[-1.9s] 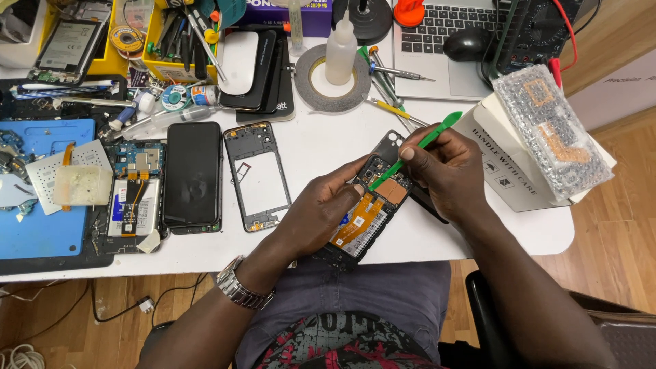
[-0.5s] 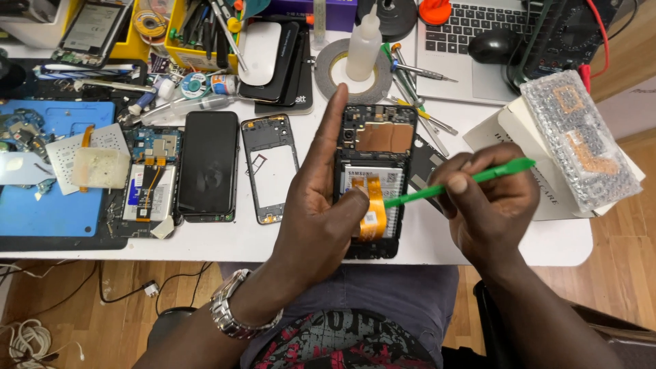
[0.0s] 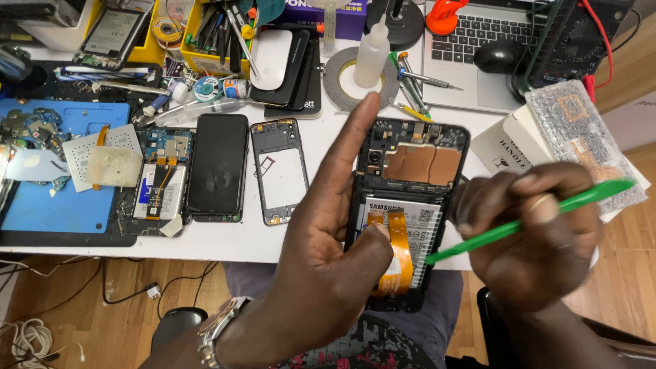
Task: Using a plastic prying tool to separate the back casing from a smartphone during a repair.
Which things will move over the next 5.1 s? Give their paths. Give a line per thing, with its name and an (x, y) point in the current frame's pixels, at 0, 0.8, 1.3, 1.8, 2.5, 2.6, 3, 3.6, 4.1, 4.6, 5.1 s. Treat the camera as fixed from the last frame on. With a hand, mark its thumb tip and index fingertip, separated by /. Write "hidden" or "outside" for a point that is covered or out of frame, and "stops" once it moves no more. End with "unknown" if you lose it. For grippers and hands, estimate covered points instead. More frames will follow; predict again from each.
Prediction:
opened black Samsung phone with copper shield: (407, 213) (401, 237) (418, 237) (402, 219) (398, 210) (398, 210) (398, 210) (397, 208) (406, 212) (410, 206) (428, 209)
green plastic prying tool: (528, 221) (505, 165) (527, 172) (499, 191) (497, 177) (497, 177) (496, 179) (494, 179) (490, 178) (496, 193) (521, 212)
left hand: (382, 235)/(375, 100) (383, 250)/(369, 102) (396, 256)/(387, 110) (383, 239)/(370, 99) (384, 217)/(361, 92) (384, 217)/(362, 93) (391, 211)/(363, 90) (390, 226)/(367, 88) (415, 227)/(397, 102) (410, 211)/(399, 114) (420, 239)/(406, 132)
right hand: (526, 204)/(519, 192) (466, 148)/(439, 134) (485, 154)/(457, 137) (426, 200)/(441, 113) (448, 178)/(430, 100) (448, 178)/(430, 99) (445, 178)/(430, 98) (441, 178)/(431, 102) (433, 179)/(439, 145) (435, 193)/(449, 157) (454, 208)/(476, 173)

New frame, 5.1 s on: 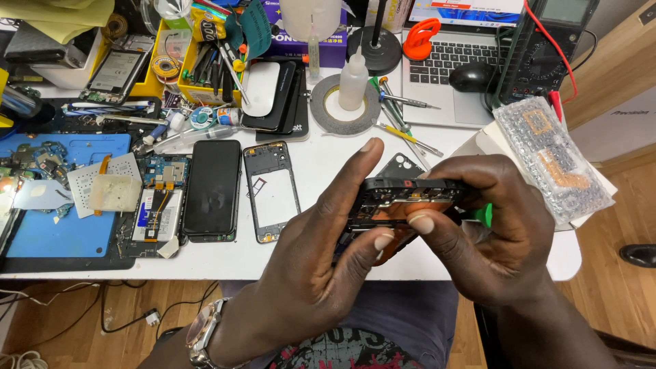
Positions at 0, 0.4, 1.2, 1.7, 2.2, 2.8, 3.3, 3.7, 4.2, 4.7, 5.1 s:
opened black Samsung phone with copper shield: (397, 215) (399, 217) (395, 218) (392, 214) (393, 217) (401, 219) (403, 222) (384, 212) (369, 208) (364, 210) (351, 201)
green plastic prying tool: (480, 215) (489, 221) (477, 233) (475, 231) (479, 235) (486, 242) (487, 248) (469, 244) (452, 203) (442, 212) (444, 179)
left hand: (387, 241)/(370, 149) (387, 246)/(371, 155) (374, 237)/(375, 170) (371, 227)/(377, 154) (373, 233)/(377, 157) (376, 239)/(375, 161) (378, 241)/(384, 170) (365, 224)/(372, 166) (376, 215)/(363, 135) (376, 213)/(359, 151) (355, 183)/(328, 124)
right hand: (422, 214)/(439, 183) (426, 216)/(442, 184) (417, 225)/(437, 190) (415, 218)/(434, 186) (416, 222)/(436, 190) (421, 227)/(439, 193) (421, 232)/(440, 198) (403, 222)/(420, 186) (403, 192)/(395, 160) (394, 200)/(383, 169) (402, 176)/(387, 140)

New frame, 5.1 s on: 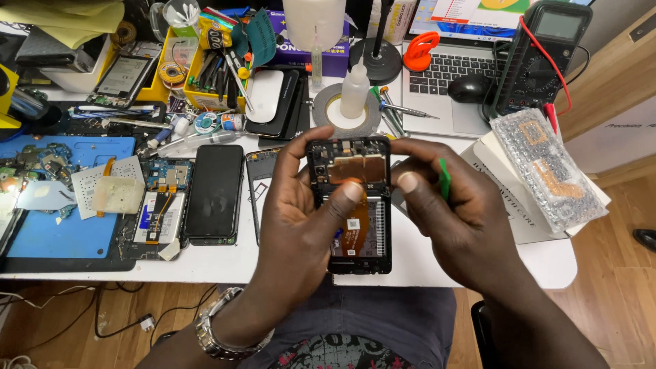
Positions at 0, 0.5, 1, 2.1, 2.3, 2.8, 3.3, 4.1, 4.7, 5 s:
opened black Samsung phone with copper shield: (354, 205) (348, 205) (342, 208) (313, 183) (330, 190) (302, 247) (310, 250) (316, 239) (321, 234) (321, 230)
green plastic prying tool: (444, 184) (432, 207) (425, 219) hidden hidden (327, 176) stops
left hand: (358, 188)/(332, 131) (363, 203)/(327, 136) (363, 212)/(327, 149) (315, 157)/(283, 115) (300, 156)/(311, 125) (248, 177)/(292, 206) (271, 166)/(303, 200) (287, 144)/(316, 193) (305, 142)/(320, 192) (312, 138)/(323, 188)
right hand: (403, 181)/(389, 147) (379, 202)/(377, 170) (377, 213)/(382, 175) (314, 254)/(322, 174) (334, 256)/(328, 173) (313, 238)/(293, 226) (314, 229)/(302, 225) (326, 215)/(312, 210) (324, 213)/(312, 204) (327, 209)/(311, 203)

